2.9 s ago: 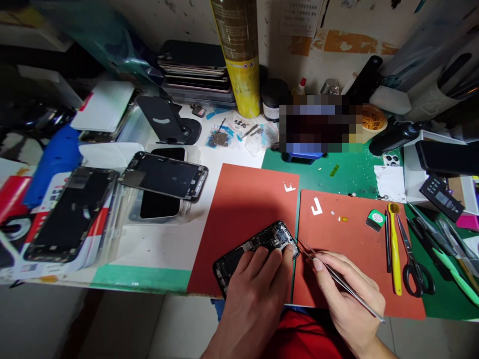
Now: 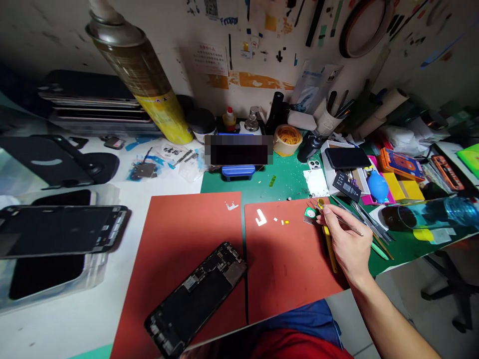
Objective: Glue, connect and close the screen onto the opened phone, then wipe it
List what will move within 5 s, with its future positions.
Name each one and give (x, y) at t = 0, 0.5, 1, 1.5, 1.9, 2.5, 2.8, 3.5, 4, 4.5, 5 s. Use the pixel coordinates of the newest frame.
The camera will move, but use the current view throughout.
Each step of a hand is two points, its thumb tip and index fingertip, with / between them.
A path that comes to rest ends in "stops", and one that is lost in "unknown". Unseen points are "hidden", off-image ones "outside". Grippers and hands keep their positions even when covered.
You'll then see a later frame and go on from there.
metal tweezers: (337, 217) (324, 217) (335, 225) (330, 264) (285, 284) (279, 287) (276, 289) stops
right hand: (326, 211)/(323, 205) (321, 222)/(313, 218) (323, 219)/(320, 215) (306, 257)/(306, 251) (265, 275)/(264, 271) (260, 274)/(256, 275) stops

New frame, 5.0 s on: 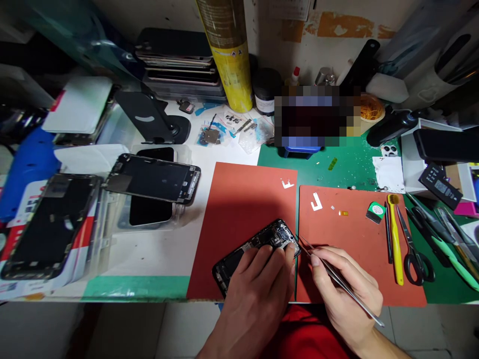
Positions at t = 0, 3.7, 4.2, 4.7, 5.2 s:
black phone screen assembly with grey patch: (152, 178) (152, 178) (152, 178) (162, 176) (170, 174)
left hand: (286, 267)/(298, 246) (247, 314)/(242, 311) (70, 243)/(54, 222) outside/(174, 353) outside/(154, 324)

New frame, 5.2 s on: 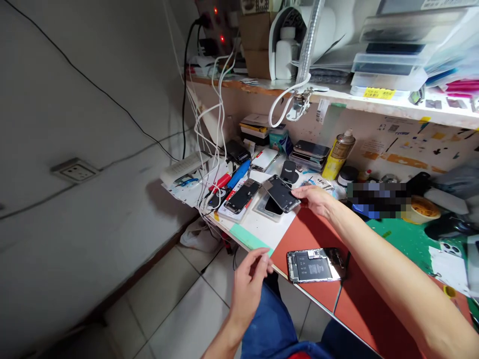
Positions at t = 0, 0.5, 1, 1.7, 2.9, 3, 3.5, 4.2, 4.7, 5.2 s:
black phone screen assembly with grey patch: (281, 193) (315, 226) (317, 244) (305, 234) (311, 242) (312, 243) (316, 246) stops
left hand: (268, 255)/(270, 250) (302, 233)/(303, 227) (305, 239)/(304, 233) (301, 237)/(300, 234) (304, 243)/(308, 241) stops
right hand: (291, 186)/(290, 188) (308, 252)/(306, 249) (361, 239)/(350, 239) (337, 245)/(347, 261) (335, 250)/(340, 258) (335, 250)/(341, 258) (335, 250)/(345, 253) (333, 250)/(338, 248) (334, 251)/(338, 248) (334, 251)/(340, 252)

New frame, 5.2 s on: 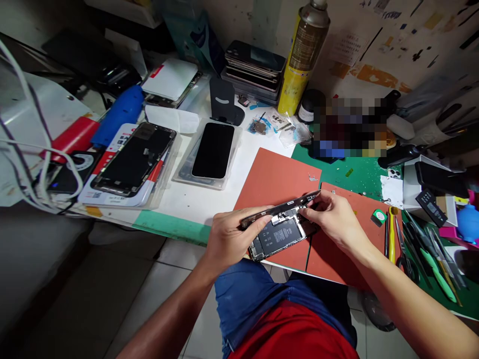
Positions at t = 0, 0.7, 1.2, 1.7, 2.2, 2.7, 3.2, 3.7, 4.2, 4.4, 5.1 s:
right hand: (301, 209)/(307, 207) (300, 209)/(306, 207) (301, 209)/(304, 203) (301, 209)/(306, 206) (302, 209)/(306, 205) (313, 207)/(314, 204) (287, 215)/(287, 225) (297, 230)/(292, 230) (299, 248)/(290, 248) (300, 247)/(292, 247) (293, 248)/(291, 244)

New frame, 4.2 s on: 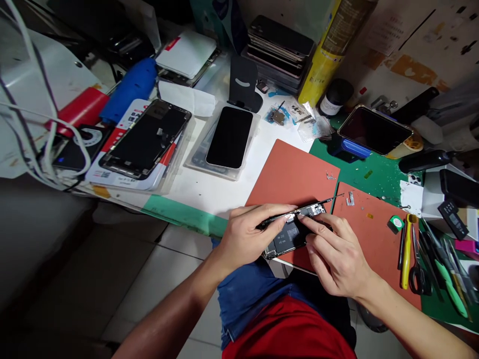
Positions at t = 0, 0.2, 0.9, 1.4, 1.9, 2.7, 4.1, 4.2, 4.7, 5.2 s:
left hand: (284, 215)/(295, 209) (283, 217)/(294, 211) (284, 217)/(295, 212) (284, 216)/(295, 211) (282, 217)/(294, 212) (285, 221)/(295, 219) stops
right hand: (314, 249)/(305, 247) (315, 248)/(306, 246) (306, 248)/(305, 243) (306, 249)/(305, 245) (311, 244)/(306, 244) (311, 242)/(306, 242) (299, 251)/(287, 235) (295, 251)/(285, 233) (300, 238)/(293, 232) (311, 221)/(308, 227)

